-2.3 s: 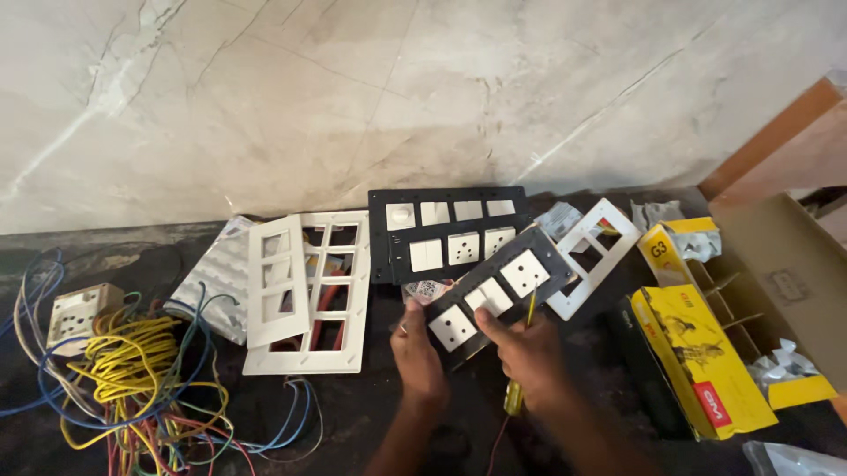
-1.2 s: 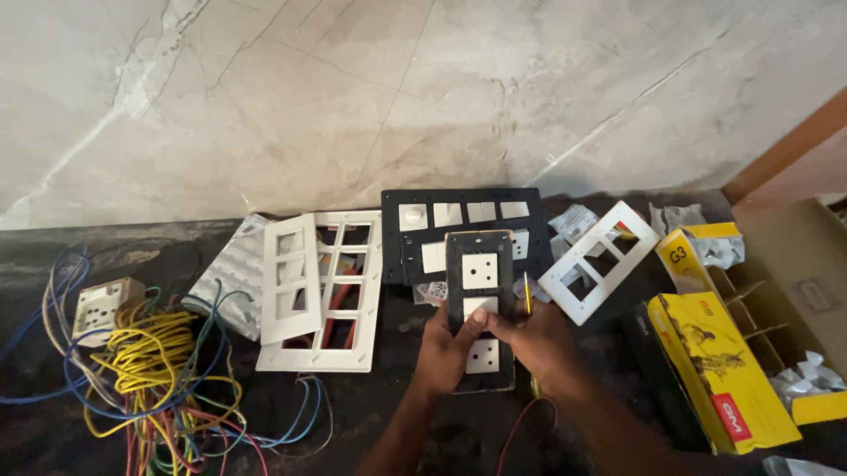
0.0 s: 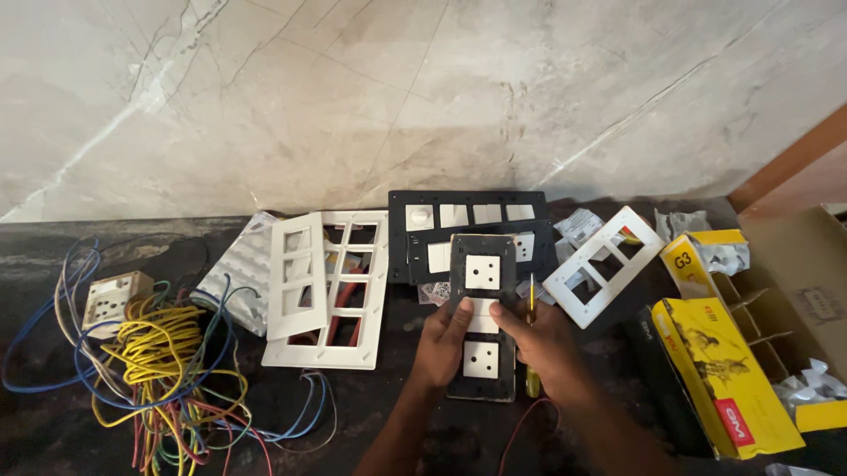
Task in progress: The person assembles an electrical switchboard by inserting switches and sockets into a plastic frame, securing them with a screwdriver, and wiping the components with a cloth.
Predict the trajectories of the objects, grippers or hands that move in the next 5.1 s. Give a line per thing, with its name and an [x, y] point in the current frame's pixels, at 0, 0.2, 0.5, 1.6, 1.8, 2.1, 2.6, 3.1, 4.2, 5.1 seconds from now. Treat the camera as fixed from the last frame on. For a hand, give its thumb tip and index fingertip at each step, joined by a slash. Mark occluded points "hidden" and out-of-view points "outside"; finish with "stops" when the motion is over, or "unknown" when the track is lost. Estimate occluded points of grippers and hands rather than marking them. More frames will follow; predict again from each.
black switchboard plate with two sockets and a middle switch: [482, 316] [483, 317] [487, 317] [488, 321] stops
yellow screwdriver: [532, 340] [530, 347] [533, 345] [532, 358] [531, 356] [531, 356] [534, 360] stops
left hand: [467, 302]/[486, 300] [469, 303]/[487, 302] [477, 305]/[489, 306] [475, 310]/[491, 311] [475, 312]/[489, 307] [477, 315]/[491, 308] [478, 320]/[489, 310] [478, 315]/[491, 317] stops
right hand: [495, 307]/[508, 323] [495, 312]/[500, 325] [498, 313]/[495, 319] [512, 316]/[499, 321] [516, 314]/[503, 322] [514, 318]/[502, 326] [500, 326]/[498, 330] [507, 322]/[499, 327] [510, 323]/[503, 324] [515, 320]/[502, 326]

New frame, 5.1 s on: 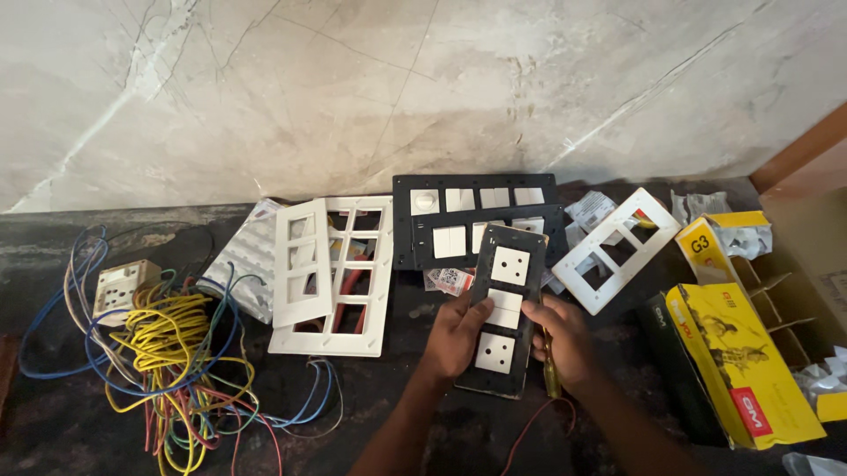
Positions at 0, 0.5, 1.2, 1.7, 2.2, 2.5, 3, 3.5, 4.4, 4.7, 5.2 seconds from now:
black switchboard plate with two sockets and a middle switch: [503, 309] [502, 308] [502, 309] [501, 308] [524, 274] [514, 317] [512, 343] [496, 345] [497, 334] stops
yellow screwdriver: [548, 350] [548, 349] [549, 342] [551, 341] [613, 367] [577, 410] [575, 422] [561, 339] [514, 393] [497, 412] [510, 404]
short red wire: [536, 415] [536, 415] [536, 415] [536, 415] [536, 415] [547, 450] [557, 447] [504, 339] [416, 303] [412, 306] [455, 317]
red-handled pliers: hidden hidden hidden hidden hidden hidden hidden hidden [355, 275] [353, 294] [509, 344]
large white eight-opening cover frame: [340, 276] [340, 276] [340, 276] [340, 276] [340, 276] [340, 276] [340, 276] [340, 276] [303, 270] [290, 275] [320, 278]
small white three-opening cover frame: [302, 262] [302, 262] [302, 262] [302, 262] [302, 262] [302, 262] [302, 262] [302, 262] [265, 261] [250, 268] [281, 269]
left hand: [488, 303]/[503, 304] [491, 304]/[502, 300] [493, 300]/[506, 298] [494, 301]/[504, 298] [508, 314]/[506, 263] [512, 345]/[538, 292] [520, 381]/[497, 337] [511, 358]/[487, 321] [365, 305]/[355, 256] [364, 288]/[373, 308] [507, 431]/[486, 354]
right hand: [529, 305]/[516, 311] [523, 313]/[513, 315] [522, 305]/[517, 310] [516, 308]/[515, 311] [569, 338]/[574, 348] [561, 442]/[557, 417] [569, 427]/[570, 414] [532, 344]/[535, 344] [390, 356]/[396, 340] [412, 343]/[416, 339] [488, 352]/[471, 341]

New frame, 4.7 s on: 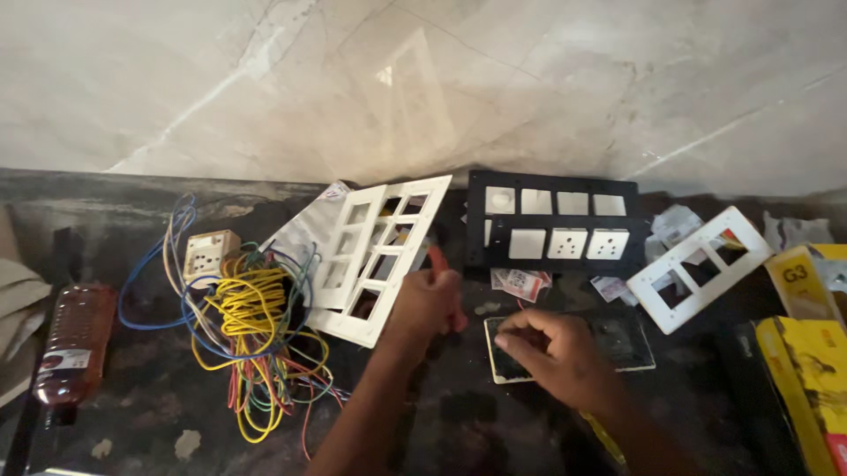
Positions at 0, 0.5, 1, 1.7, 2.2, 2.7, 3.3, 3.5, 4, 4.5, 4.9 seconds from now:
black switchboard plate with two sockets and a middle switch: [569, 345] [569, 345] [569, 345] [569, 345] [556, 335] [585, 332] [459, 349] [486, 380] [476, 399] [566, 408] [642, 365]
yellow screwdriver: [593, 423] [600, 416] [605, 410] [625, 410] [625, 410] [625, 410] [625, 410] [620, 409] [676, 355] [677, 389] [677, 389]
short red wire: [520, 305] [561, 319] [549, 313] [472, 305] [439, 299] [507, 258] [352, 243] [390, 251] [390, 251] [559, 258] [555, 285]
red-handled pliers: [446, 284] [613, 353] [609, 408] [663, 340] [637, 368] [637, 362] [691, 367] [698, 375] [719, 397] stops
large white eight-opening cover frame: [383, 258] [400, 264] stops
left hand: [454, 279]/[458, 299] [623, 446]/[604, 365] [601, 365]/[578, 371] [500, 330]/[501, 340] [474, 318]/[480, 336] [536, 307]/[526, 312] [394, 280]/[411, 281] [429, 285]/[432, 301] [429, 296]/[432, 312] [572, 309]/[567, 311] [557, 339]/[548, 333]
right hand: [504, 340]/[504, 336] [589, 361]/[564, 347] [613, 444]/[640, 433] [664, 362]/[679, 344] [636, 392]/[664, 384] [634, 387]/[660, 382] [690, 385]/[725, 363] [645, 407]/[663, 372] [652, 393]/[659, 381] [598, 405]/[574, 403] [626, 390]/[621, 380]

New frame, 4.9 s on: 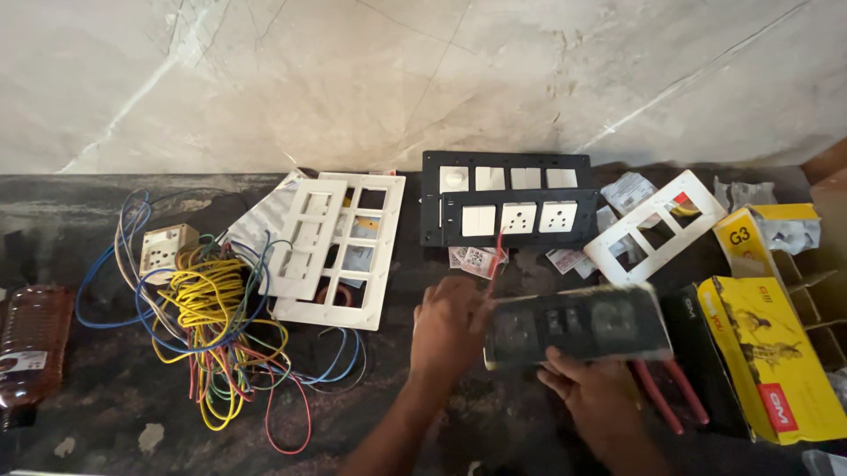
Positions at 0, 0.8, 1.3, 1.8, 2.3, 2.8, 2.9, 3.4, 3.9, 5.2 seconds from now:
black switchboard plate with two sockets and a middle switch: [574, 327] [500, 301] [500, 301] [500, 301] [500, 301] [500, 301] [525, 295] [494, 286] [303, 323] outside
short red wire: [496, 258] [416, 274] [416, 274] [416, 274] [416, 274] [416, 274] [416, 274] [416, 274] [416, 274] hidden
cream cloth: hidden outside hidden hidden hidden [624, 347] [683, 365] [611, 372] [553, 372] [544, 366]
left hand: [488, 307]/[480, 302] [209, 324]/[200, 310] [103, 382]/[102, 386] [399, 365]/[395, 364] [398, 412]/[406, 379] [515, 284]/[511, 235] [545, 328]/[548, 257] [520, 337]/[509, 245] [287, 390]/[296, 278] outside
right hand: [560, 351]/[557, 343] [513, 339]/[504, 345] [477, 346]/[472, 348] [444, 377]/[439, 371] [469, 354]/[464, 319] [626, 405]/[631, 360] [686, 425]/[698, 381] [606, 425]/[622, 383] [538, 356]/[525, 312] [512, 407]/[505, 356]

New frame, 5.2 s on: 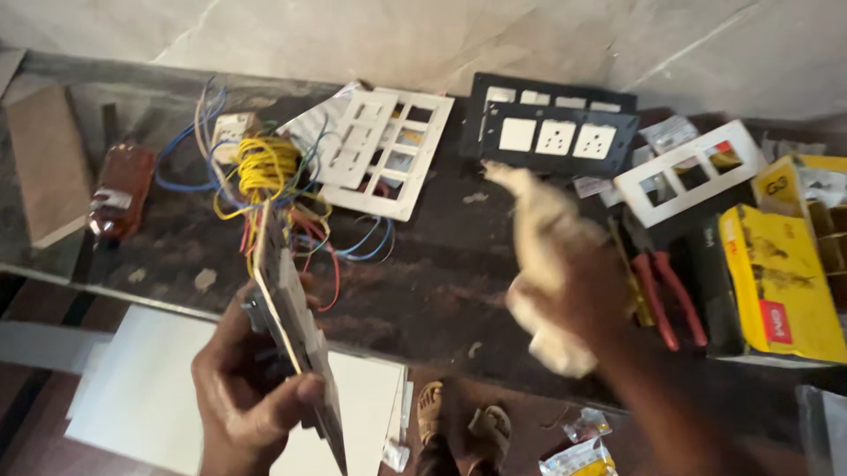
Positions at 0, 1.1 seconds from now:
black switchboard plate with two sockets and a middle switch: [299, 337] [421, 231]
cream cloth: [549, 264] [496, 335]
left hand: [315, 372]/[295, 281] [439, 261]/[399, 167]
right hand: [512, 287]/[514, 242] [493, 354]/[483, 308]

